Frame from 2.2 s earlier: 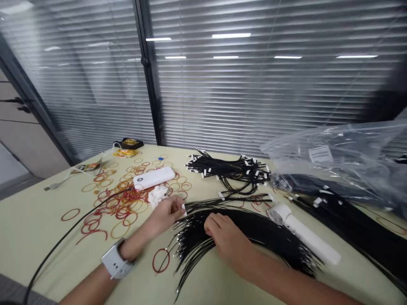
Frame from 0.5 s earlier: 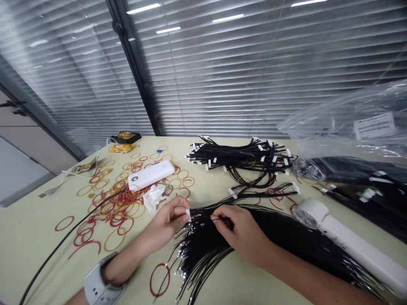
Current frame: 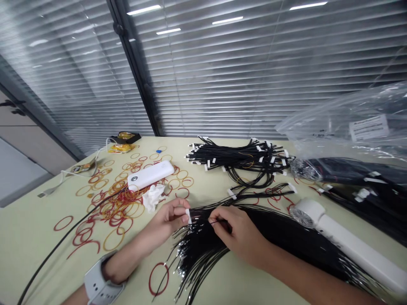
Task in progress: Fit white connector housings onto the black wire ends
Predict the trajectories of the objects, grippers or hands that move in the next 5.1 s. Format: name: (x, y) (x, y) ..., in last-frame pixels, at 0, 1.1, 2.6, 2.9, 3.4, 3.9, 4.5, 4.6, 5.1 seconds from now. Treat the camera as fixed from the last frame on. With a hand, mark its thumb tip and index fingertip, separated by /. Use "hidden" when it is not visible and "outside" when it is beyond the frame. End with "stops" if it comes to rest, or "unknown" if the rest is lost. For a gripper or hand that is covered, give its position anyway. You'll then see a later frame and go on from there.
white connector housing: (188, 216) (196, 223) (193, 222) (194, 225) (197, 227) (191, 219) (192, 221) (192, 221) (194, 224)
left hand: (195, 214)/(189, 211) (201, 223)/(197, 218) (197, 220)/(193, 211) (199, 224)/(196, 214) (202, 226)/(199, 215) (196, 217)/(194, 206) (196, 219)/(195, 212) (195, 220)/(196, 213) (198, 222)/(199, 217)
right hand: (216, 222)/(212, 224) (211, 225)/(210, 230) (220, 228)/(209, 228) (218, 229)/(207, 230) (213, 234)/(202, 236) (219, 223)/(206, 209) (216, 224)/(212, 227) (217, 225)/(212, 228) (214, 226)/(211, 230)

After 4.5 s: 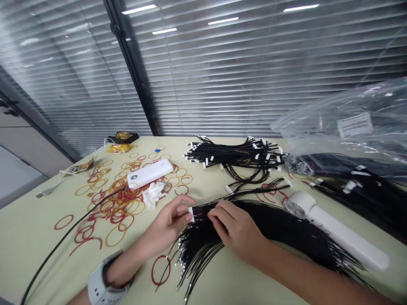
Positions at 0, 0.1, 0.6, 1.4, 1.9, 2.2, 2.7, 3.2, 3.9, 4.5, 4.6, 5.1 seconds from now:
white connector housing: (191, 214) (191, 214) (193, 217) (187, 207) (193, 210) (193, 214) (193, 212) (195, 214) (197, 214) (199, 218) (199, 215) (197, 213)
small bunch of black wires: (240, 193) (240, 194) (241, 194) (235, 191) (263, 207) (260, 206) (263, 205) (261, 205) (264, 205) stops
left hand: (195, 212)/(195, 206) (195, 213)/(195, 207) (197, 214)/(198, 211) (185, 207)/(191, 202) (199, 202)/(198, 213) (196, 208)/(199, 216) (195, 206)/(199, 211) (196, 209)/(201, 210) (202, 209)/(205, 211) (203, 214)/(207, 214) (203, 211)/(206, 212) (202, 208)/(204, 211)
right hand: (215, 217)/(211, 220) (215, 217)/(211, 221) (212, 218)/(210, 223) (213, 233)/(211, 237) (213, 225)/(211, 227) (215, 216)/(209, 219) (215, 214)/(209, 217) (218, 213)/(214, 217) (215, 215)/(213, 220) (215, 218)/(213, 223) (216, 215)/(212, 218) (215, 216)/(209, 216)

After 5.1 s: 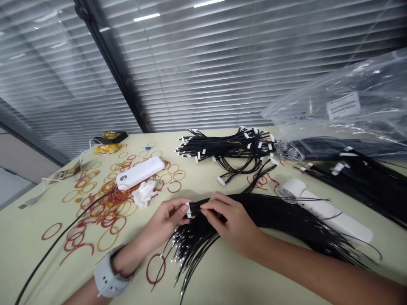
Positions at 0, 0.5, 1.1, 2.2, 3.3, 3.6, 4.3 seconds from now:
right hand: (207, 211)/(201, 212) (208, 210)/(207, 215) (208, 211)/(208, 218) (207, 214)/(205, 219) (212, 211)/(197, 202) (210, 210)/(200, 203) (207, 211)/(200, 211)

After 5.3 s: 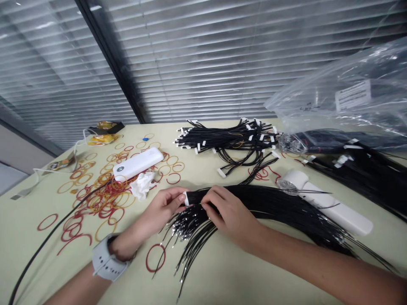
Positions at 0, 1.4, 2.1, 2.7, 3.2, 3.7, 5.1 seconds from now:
white connector housing: (186, 198) (187, 201) (189, 203) (190, 201) (192, 202) (193, 206) (187, 197)
small bunch of black wires: (254, 188) (256, 189) (259, 188) (260, 190) (260, 190) (263, 189) (258, 188)
left hand: (191, 195)/(194, 195) (190, 197)/(195, 200) (192, 199)/(199, 197) (194, 196)/(198, 196) (196, 198)/(200, 195) (198, 204)/(204, 202) (193, 193)/(195, 194)
right hand: (208, 205)/(205, 209) (212, 202)/(210, 207) (207, 203)/(206, 207) (214, 205)/(205, 205) (210, 204)/(200, 194) (212, 205)/(199, 195) (212, 201)/(211, 207)

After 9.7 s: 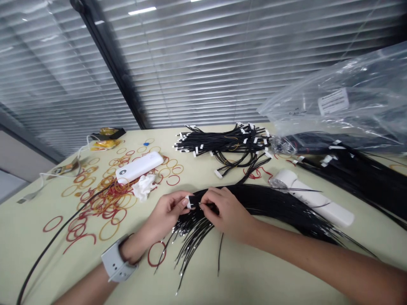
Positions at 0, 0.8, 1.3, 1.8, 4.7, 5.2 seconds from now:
small bunch of black wires: (254, 187) (252, 187) (252, 188) (255, 187) hidden outside

